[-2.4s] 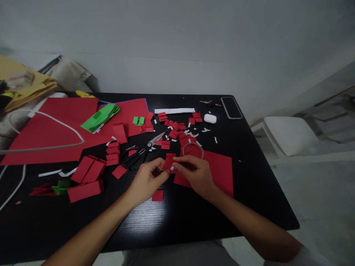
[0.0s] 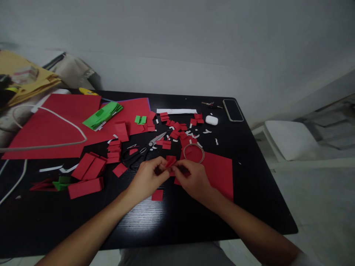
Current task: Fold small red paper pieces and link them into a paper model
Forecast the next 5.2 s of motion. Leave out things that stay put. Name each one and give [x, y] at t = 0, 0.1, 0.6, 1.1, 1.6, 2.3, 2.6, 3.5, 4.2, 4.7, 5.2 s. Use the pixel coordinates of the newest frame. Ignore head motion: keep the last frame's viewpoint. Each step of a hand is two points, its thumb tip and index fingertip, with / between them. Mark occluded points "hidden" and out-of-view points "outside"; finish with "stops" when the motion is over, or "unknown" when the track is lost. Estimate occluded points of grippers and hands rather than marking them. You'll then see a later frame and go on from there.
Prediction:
small red paper square: [170, 164] [170, 164] [162, 154] [169, 162] [170, 164] [162, 153] [164, 154] [172, 165] [170, 164] [166, 165] [157, 157]
left hand: [169, 170]/[166, 174] [169, 170]/[166, 174] [164, 160]/[160, 164] [165, 169]/[164, 174] [165, 170]/[163, 174] [162, 159]/[158, 164] [165, 160]/[161, 163] [170, 171]/[166, 173] [168, 167]/[168, 165] [165, 163]/[160, 158] [155, 153]/[149, 149]
right hand: [174, 167]/[172, 167] [175, 167]/[172, 168] [188, 153]/[186, 155] [172, 165]/[170, 164] [173, 168]/[171, 167] [189, 151]/[188, 153] [185, 154]/[181, 154] [176, 160]/[176, 166] [178, 164]/[175, 168] [175, 168]/[171, 166] [172, 173]/[173, 172]

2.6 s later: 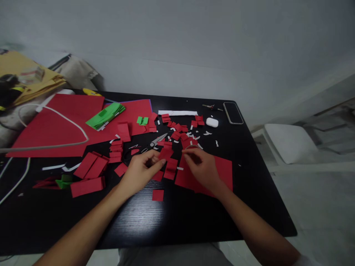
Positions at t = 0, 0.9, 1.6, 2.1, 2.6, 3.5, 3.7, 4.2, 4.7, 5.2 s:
small red paper square: [166, 154] [173, 166] [171, 165] [167, 166] [159, 157] [163, 170] [169, 180] [176, 180] [175, 172] [172, 168]
folded red paper unit: [171, 169] [171, 169] [171, 169] [171, 169] [171, 169] [179, 163] [175, 164] [181, 160] [180, 158] [179, 157]
left hand: [166, 160]/[163, 163] [171, 171]/[167, 174] [169, 167]/[169, 165] [166, 163]/[161, 158] [157, 153]/[151, 149] [161, 167]/[157, 161] [167, 175]/[163, 169] [173, 175]/[168, 172] [172, 169]/[166, 167] [171, 165]/[163, 164]
right hand: [186, 155]/[182, 154] [178, 160]/[177, 166] [179, 164]/[176, 168] [176, 168]/[173, 166] [173, 173]/[174, 173] [181, 163]/[185, 164] [176, 169]/[181, 167] [174, 170]/[183, 153] [176, 167]/[180, 156] [178, 167]/[179, 157]

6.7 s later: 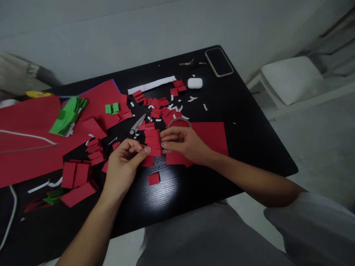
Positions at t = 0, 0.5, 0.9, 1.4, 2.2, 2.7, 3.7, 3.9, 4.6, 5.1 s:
small red paper square: [154, 149] [154, 150] [154, 150] [156, 155] [156, 161] [154, 162] [155, 166] [154, 164] [151, 151] [151, 151]
folded red paper unit: [152, 137] [152, 138] [153, 139] [157, 141] [161, 150] [161, 151] [162, 155] [163, 153] [165, 146] [164, 148]
left hand: [150, 148]/[141, 150] [150, 148]/[141, 150] [151, 148]/[142, 148] [155, 149]/[153, 150] [157, 156]/[157, 159] [155, 155]/[156, 159] [156, 156]/[157, 163] [156, 154]/[157, 160] [156, 153]/[156, 152] [154, 153]/[155, 152]
right hand: [160, 147]/[159, 138] [161, 147]/[159, 138] [157, 154]/[159, 139] [156, 156]/[158, 135] [156, 157]/[160, 146] [155, 160]/[158, 153] [157, 163]/[158, 155] [156, 164]/[158, 153] [158, 152]/[160, 147] [158, 153]/[159, 150]

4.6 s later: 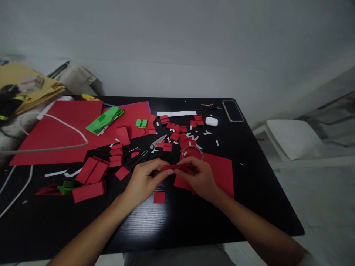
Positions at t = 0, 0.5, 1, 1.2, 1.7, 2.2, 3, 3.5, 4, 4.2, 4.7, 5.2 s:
left hand: [172, 171]/[171, 171] [171, 171]/[171, 170] [171, 171]/[170, 171] [170, 169]/[169, 171] [169, 167]/[168, 170] [170, 166]/[167, 169] [168, 165]/[166, 170] [168, 166]/[167, 170] [167, 166]/[166, 170] [168, 166]/[167, 170] [169, 164]/[166, 170] [174, 176]/[174, 160]

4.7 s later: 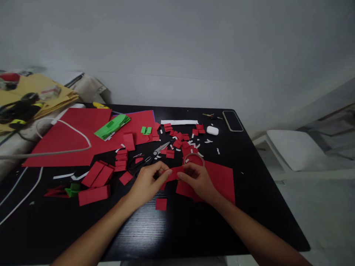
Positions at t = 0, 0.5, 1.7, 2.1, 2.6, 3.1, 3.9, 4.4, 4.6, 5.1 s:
small red paper square: [172, 175] [171, 175] [170, 176] [174, 183] [174, 179] stops
left hand: [172, 170]/[169, 176] [177, 182]/[177, 167] [176, 179]/[178, 172] [173, 176]/[171, 182] stops
right hand: [176, 174]/[178, 173] [178, 172]/[180, 172] [174, 178]/[177, 171] [174, 180]/[177, 170] [177, 176]/[181, 165] [177, 177]/[181, 166] [177, 175]/[185, 168] stops

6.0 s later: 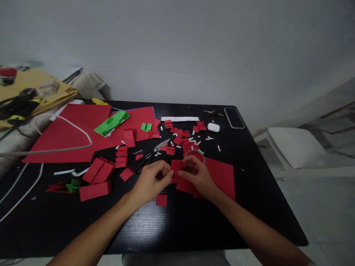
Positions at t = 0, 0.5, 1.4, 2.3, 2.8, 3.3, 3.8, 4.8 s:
small red paper square: [175, 177] [175, 176] [171, 173] [112, 151] [130, 156] [149, 162] [169, 167] [170, 175]
folded red paper unit: [177, 166] [177, 166] [176, 163] [115, 146] [132, 151] [151, 156] [171, 162] [176, 171]
chain of linked red paper units: [121, 157] [121, 157] [121, 157] [121, 157] [123, 151] [124, 150] [172, 157] [179, 169]
left hand: [171, 170]/[168, 177] [172, 170]/[169, 177] [176, 174]/[174, 175] [119, 150]/[109, 153] [128, 153]/[117, 153] [129, 150]/[119, 149] [173, 168]/[163, 166] [174, 178]/[176, 172]
right hand: [177, 173]/[183, 165] [177, 172]/[184, 165] [177, 172]/[179, 170] [177, 170]/[178, 172] [177, 171]/[178, 173] [177, 171]/[178, 174] [174, 177]/[176, 167] [181, 168]/[179, 173]

